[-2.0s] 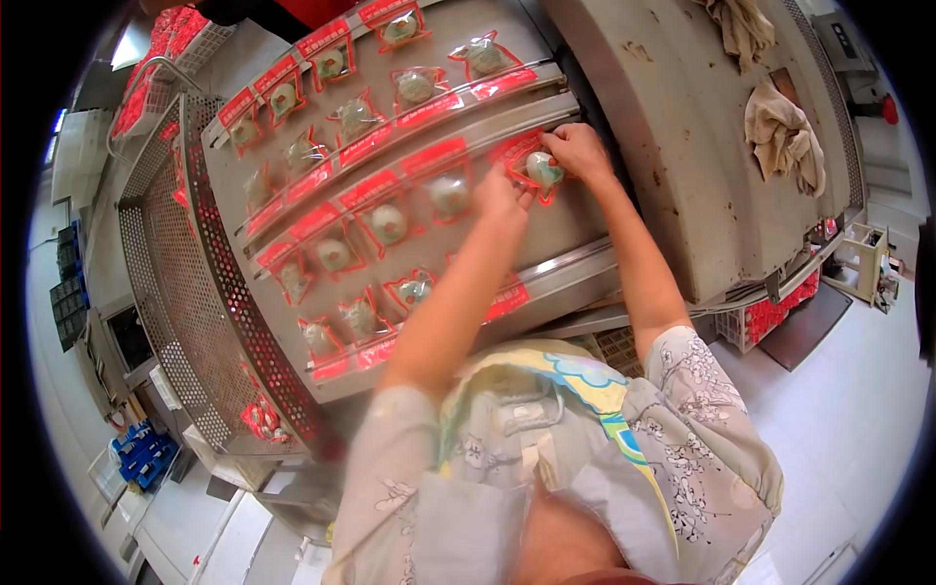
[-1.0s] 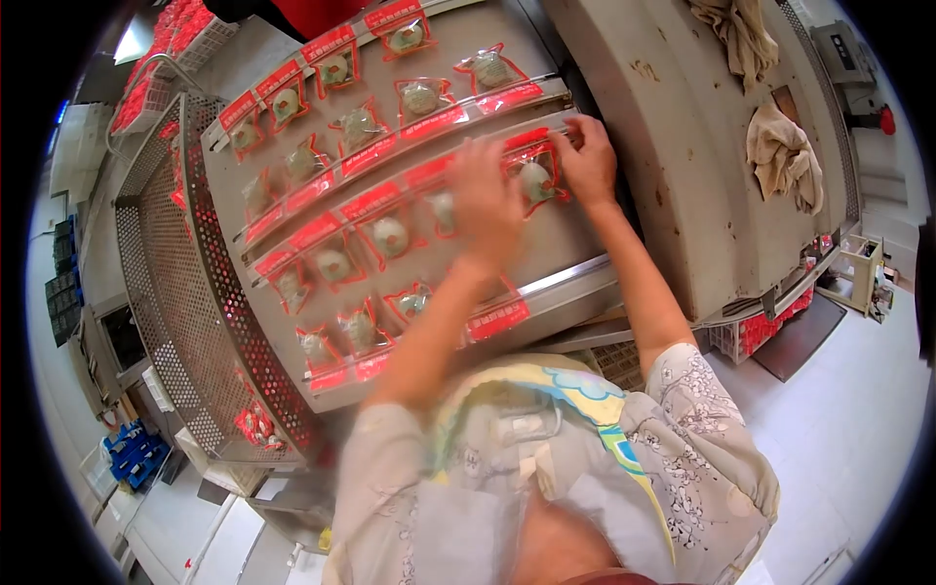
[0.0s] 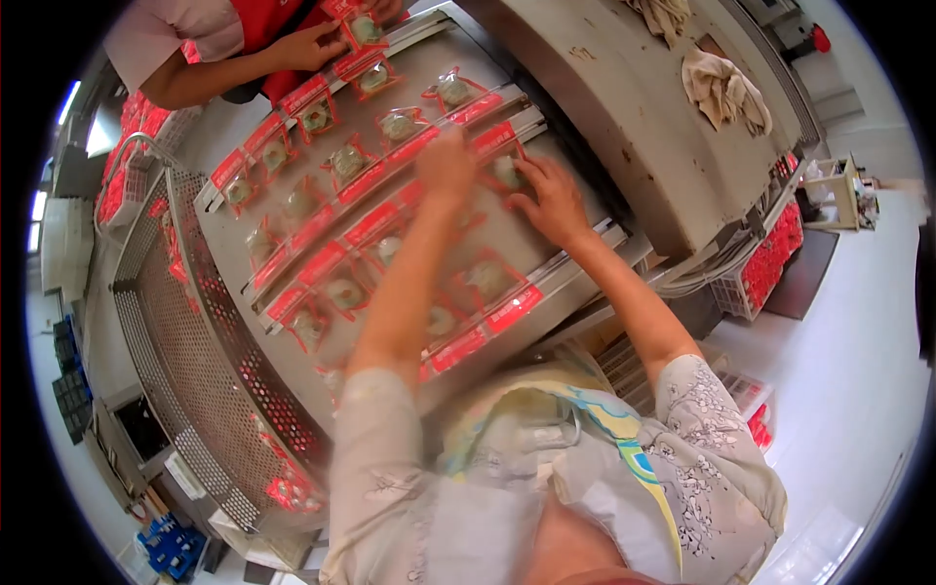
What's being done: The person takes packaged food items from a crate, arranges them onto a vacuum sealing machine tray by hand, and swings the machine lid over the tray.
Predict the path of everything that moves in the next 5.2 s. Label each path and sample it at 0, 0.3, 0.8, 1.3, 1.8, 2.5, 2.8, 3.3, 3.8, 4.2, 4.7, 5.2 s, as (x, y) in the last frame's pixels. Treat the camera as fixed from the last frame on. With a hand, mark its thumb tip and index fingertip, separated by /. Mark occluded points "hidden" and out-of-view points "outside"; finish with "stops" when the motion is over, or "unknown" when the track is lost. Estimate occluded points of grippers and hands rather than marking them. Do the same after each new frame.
red and clear egg packet: hidden hidden hidden hidden hidden (750, 441) (770, 384) (599, 301) (585, 247) (572, 219) (548, 212) (550, 217)
left hand: (468, 146)/(463, 134) (459, 152)/(451, 136) (477, 142)/(469, 121) (688, 368)/(698, 356) (675, 400)/(684, 390) (672, 387)/(677, 376) (713, 354)/(697, 355) (584, 262)/(599, 264) (566, 246)/(569, 247) (570, 232)/(558, 216) (545, 242)/(518, 216) (547, 253)/(509, 213)
right hand: (515, 198)/(517, 164) (508, 207)/(510, 176) (638, 390)/(646, 377) (725, 450)/(723, 454) (737, 427)/(744, 434) (760, 439)/(759, 441) (763, 404)/(765, 400) (620, 294)/(612, 306) (591, 244)/(582, 241) (588, 221)/(583, 228) (573, 219)/(572, 212) (579, 228)/(572, 215)

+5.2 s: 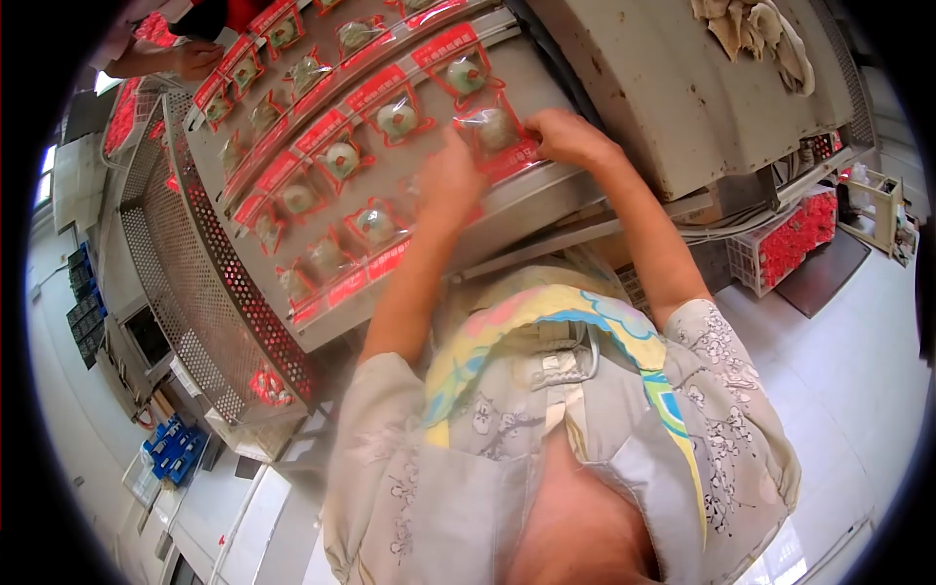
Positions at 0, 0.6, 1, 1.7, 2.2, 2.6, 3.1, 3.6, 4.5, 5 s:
vacuum sealer steel lid: (698, 76) (698, 76) (698, 76) (701, 10) outside outside outside (367, 122) (385, 72) (385, 72)
red and clear egg packet: (494, 136) (500, 151) (503, 157) (519, 165) (519, 165) (519, 165) hidden hidden hidden hidden
small bunch of sealed egg packets: hidden hidden hidden hidden hidden hidden hidden (689, 91) (689, 91) (712, 78)
left hand: (486, 178)/(446, 131) (482, 179)/(447, 152) (520, 199)/(542, 179) (563, 237)/(573, 201) (638, 297)/(635, 272) (853, 358)/(899, 348) (670, 487)/(588, 483) (401, 366)/(396, 366) (704, 190)/(699, 157) (720, 85)/(683, 55)
right hand: (532, 151)/(527, 136) (544, 145)/(542, 142) (591, 245)/(593, 236) (848, 208)/(854, 186) (831, 149)/(830, 148) (873, 174)/(873, 169) (805, 321)/(821, 323) (542, 316)/(549, 304) (751, 212)/(761, 176) (777, 85)/(786, 57)

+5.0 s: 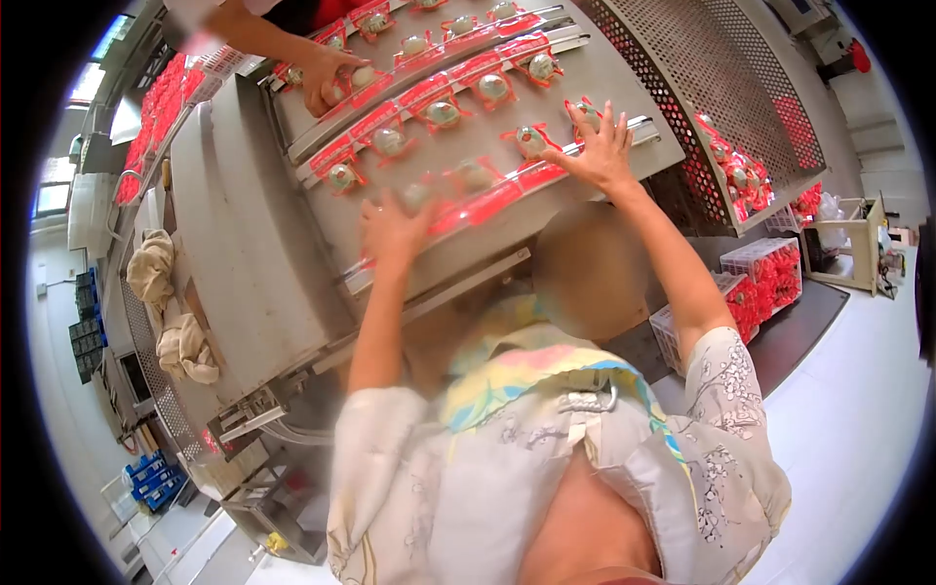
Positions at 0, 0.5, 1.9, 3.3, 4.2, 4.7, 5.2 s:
small bunch of sealed egg packets: (446, 193) (444, 178) (658, 88) hidden hidden hidden hidden
small bunch of sealed egg packets: (560, 135) (532, 118) (714, 97) hidden hidden hidden hidden
large bunch of sealed egg packets: (439, 107) (439, 107) (439, 107) (438, 113) (477, 100) (684, 51) (665, 76)
left hand: (434, 204)/(387, 190) (428, 157)/(408, 154) (671, 88)/(648, 64) (410, 120)/(350, 126) (447, 90)/(470, 91) (686, 27)/(685, 38) (671, 76)/(653, 56)
right hand: (541, 160)/(573, 107) (522, 124)/(528, 94) (713, 93)/(720, 90) (497, 90)/(506, 58) (510, 105)/(506, 74) (705, 76)/(712, 61) (672, 102)/(678, 83)

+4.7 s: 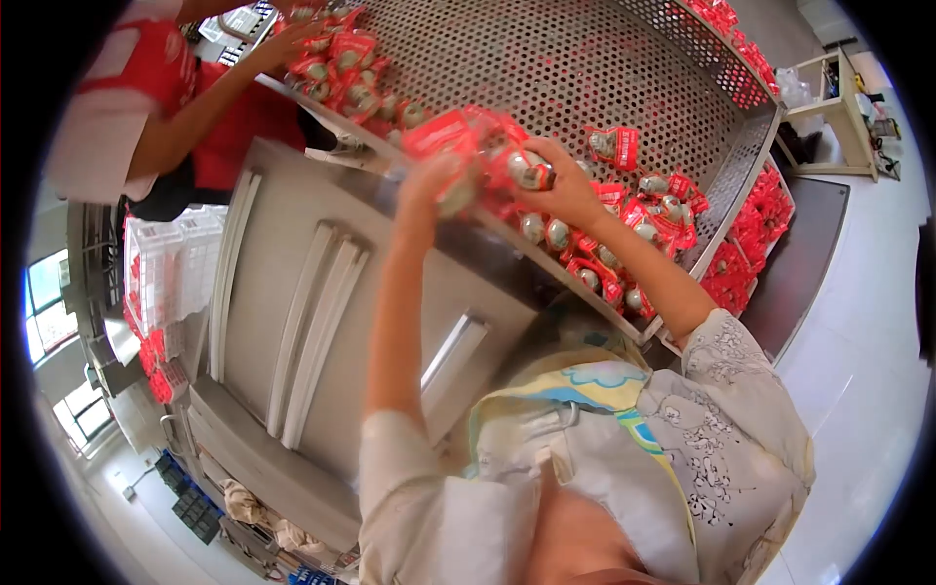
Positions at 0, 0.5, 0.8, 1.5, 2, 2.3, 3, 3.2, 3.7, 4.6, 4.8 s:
large bunch of sealed egg packets: (475, 158) (496, 155) (487, 158) (476, 149) (464, 143) (478, 135) (478, 135) hidden hidden hidden hidden
left hand: (438, 162)/(457, 157) (499, 156)/(468, 134) (493, 171)/(467, 146) (460, 149)/(443, 129) (449, 325)/(431, 308) (451, 349)/(436, 332) (514, 474)/(503, 473) (552, 505)/(560, 502) (562, 566)/(581, 565) (585, 532)/(604, 532) (590, 542)/(602, 542)
right hand: (516, 194)/(520, 147) (507, 218)/(503, 183) (503, 201)/(494, 194) (467, 185)/(460, 158) (468, 192)/(454, 161) (472, 188)/(455, 158) (538, 471)/(537, 464) (542, 510)/(544, 502) (562, 577)/(568, 576) (586, 551)/(590, 553) (585, 556)/(589, 558)

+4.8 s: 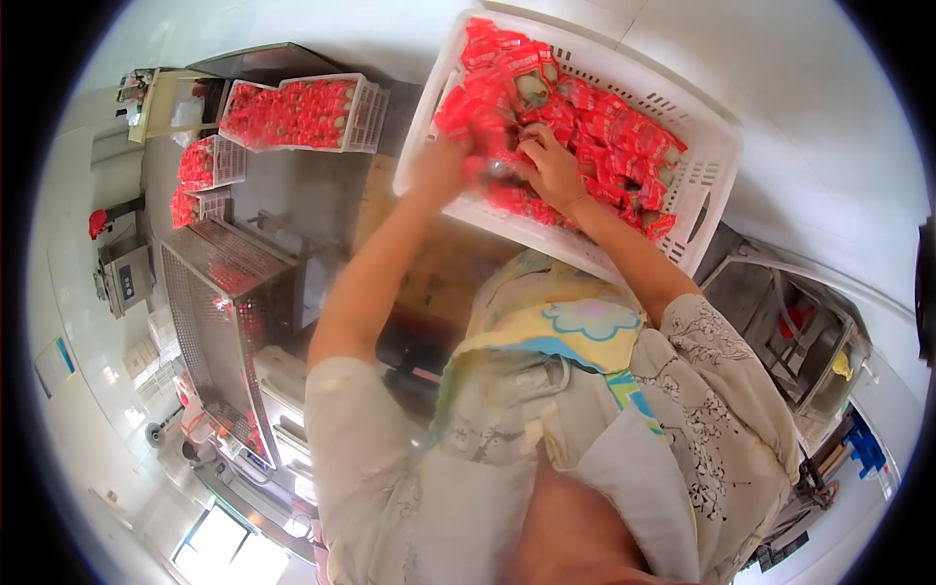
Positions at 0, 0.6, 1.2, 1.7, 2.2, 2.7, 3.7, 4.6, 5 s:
bunch of unsealed red egg packets: (486, 129) (482, 122) (499, 131) (509, 115) (517, 125) (519, 120) (385, 140) (326, 440) (329, 436)
left hand: (469, 177)/(466, 147) (474, 151)/(436, 112) (524, 164)/(510, 108) (516, 154)/(517, 123) (511, 158)/(514, 129) (513, 161)/(513, 131) (300, 217)/(283, 213) (328, 459)/(330, 466) (315, 454)/(327, 466)
right hand: (517, 163)/(524, 150) (492, 138)/(497, 118) (521, 145)/(521, 128) (519, 85)/(557, 46) (536, 106)/(545, 72) (545, 90)/(553, 73) (530, 115)/(534, 110) (291, 448)/(286, 448) (308, 444)/(302, 458)

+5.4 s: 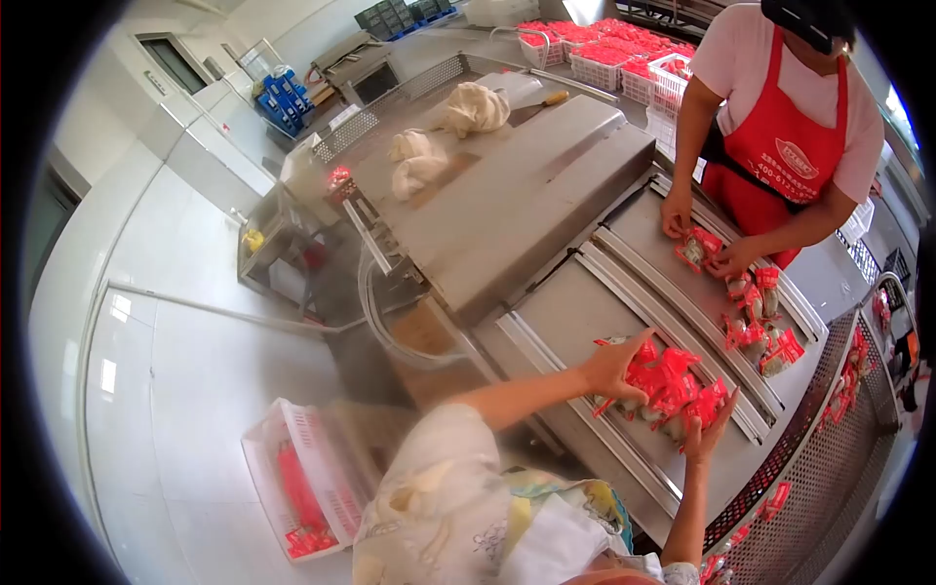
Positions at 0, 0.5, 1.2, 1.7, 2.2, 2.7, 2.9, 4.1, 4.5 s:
red and clear egg packet: hidden (610, 368) (578, 314) (574, 330) (579, 308) (582, 298) (587, 296) (603, 300) (600, 290)
red and clear egg packet: hidden (616, 324) (616, 324) (605, 314) (598, 349) stops
left hand: (643, 401)/(650, 329) (611, 377)/(606, 322) (574, 310)/(569, 278) (578, 319)/(579, 315) (573, 298)/(576, 298) (572, 286)/(578, 287) (578, 283)/(581, 287) (591, 273)/(586, 280) (589, 270)/(583, 279)
right hand: (691, 416)/(734, 389) (724, 438)/(727, 416) (576, 339)/(593, 321) (587, 332)/(592, 321) (597, 315)/(604, 319) (581, 294)/(583, 301) (592, 292)/(592, 300) (622, 300)/(613, 310) (626, 278)/(631, 283)

